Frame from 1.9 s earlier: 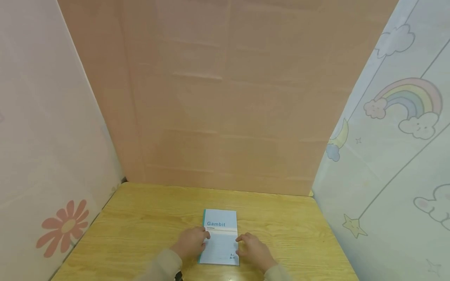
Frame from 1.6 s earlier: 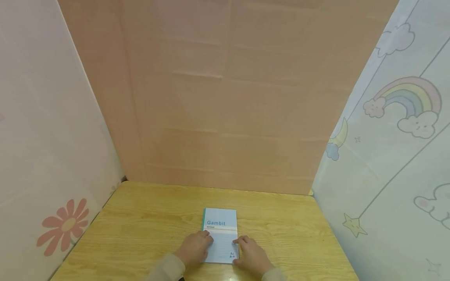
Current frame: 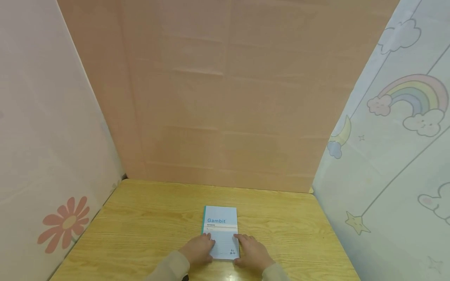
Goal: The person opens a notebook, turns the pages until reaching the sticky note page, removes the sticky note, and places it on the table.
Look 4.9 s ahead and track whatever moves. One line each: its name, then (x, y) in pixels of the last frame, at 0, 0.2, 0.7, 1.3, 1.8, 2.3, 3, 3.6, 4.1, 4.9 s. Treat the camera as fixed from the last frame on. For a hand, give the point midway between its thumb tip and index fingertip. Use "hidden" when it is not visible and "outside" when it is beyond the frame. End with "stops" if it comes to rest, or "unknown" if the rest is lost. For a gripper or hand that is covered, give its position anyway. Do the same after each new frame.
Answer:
light blue notebook: (221, 232) (221, 231) (220, 231) (220, 231) (220, 231) (220, 231) (211, 231) (203, 230) stops
left hand: (216, 256) (217, 255) (218, 250) (222, 250) (223, 253) (223, 244) (191, 229) (180, 239) (188, 240) (190, 241)

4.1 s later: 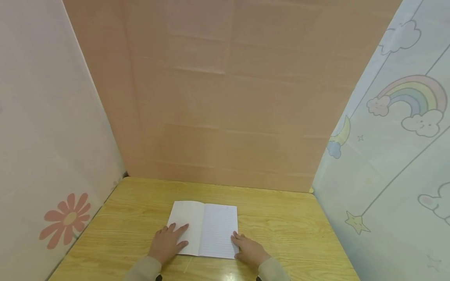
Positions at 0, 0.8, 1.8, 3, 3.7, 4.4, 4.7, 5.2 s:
light blue notebook: (203, 229) (203, 230) (208, 226) stops
left hand: (189, 238) (191, 239) (223, 253) (223, 256) (223, 251) (227, 243) (224, 242) (210, 235)
right hand: (236, 252) (235, 252) (236, 252) (240, 244) (241, 251) stops

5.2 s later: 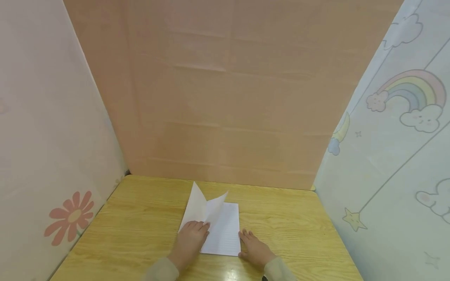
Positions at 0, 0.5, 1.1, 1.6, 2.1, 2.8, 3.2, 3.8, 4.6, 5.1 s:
left hand: (211, 232) (190, 228) (176, 235) (177, 236) (182, 235) (186, 233) (208, 231) (226, 248) (226, 252) (228, 244)

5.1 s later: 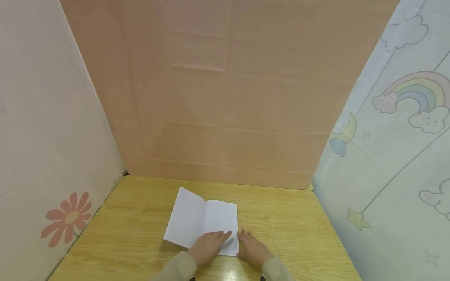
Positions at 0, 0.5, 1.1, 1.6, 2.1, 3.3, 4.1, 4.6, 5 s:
left hand: (229, 245) (232, 247) (228, 238) (222, 233) (197, 230) (180, 242) (181, 242) (183, 239) (195, 232)

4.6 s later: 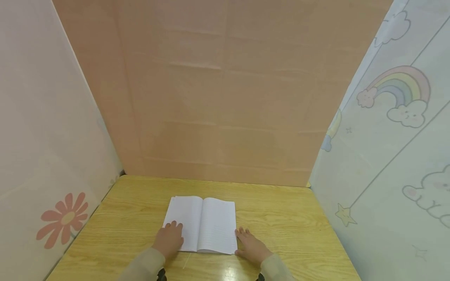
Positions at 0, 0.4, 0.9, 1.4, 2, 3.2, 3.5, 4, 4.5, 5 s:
left hand: (182, 238) (194, 230) (219, 235) (222, 250) (224, 245) (198, 221) (187, 225) (175, 233) stops

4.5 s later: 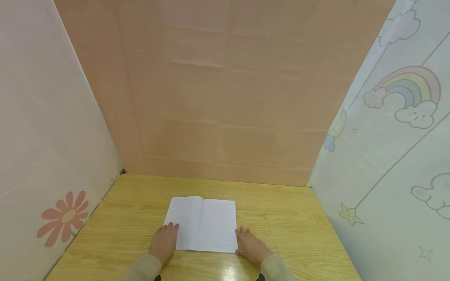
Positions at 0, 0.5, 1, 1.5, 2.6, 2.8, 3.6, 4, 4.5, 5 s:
left hand: (176, 235) (178, 234) (203, 229) (223, 248) (222, 252) (221, 250) (222, 237) (210, 226) (195, 225) (179, 238)

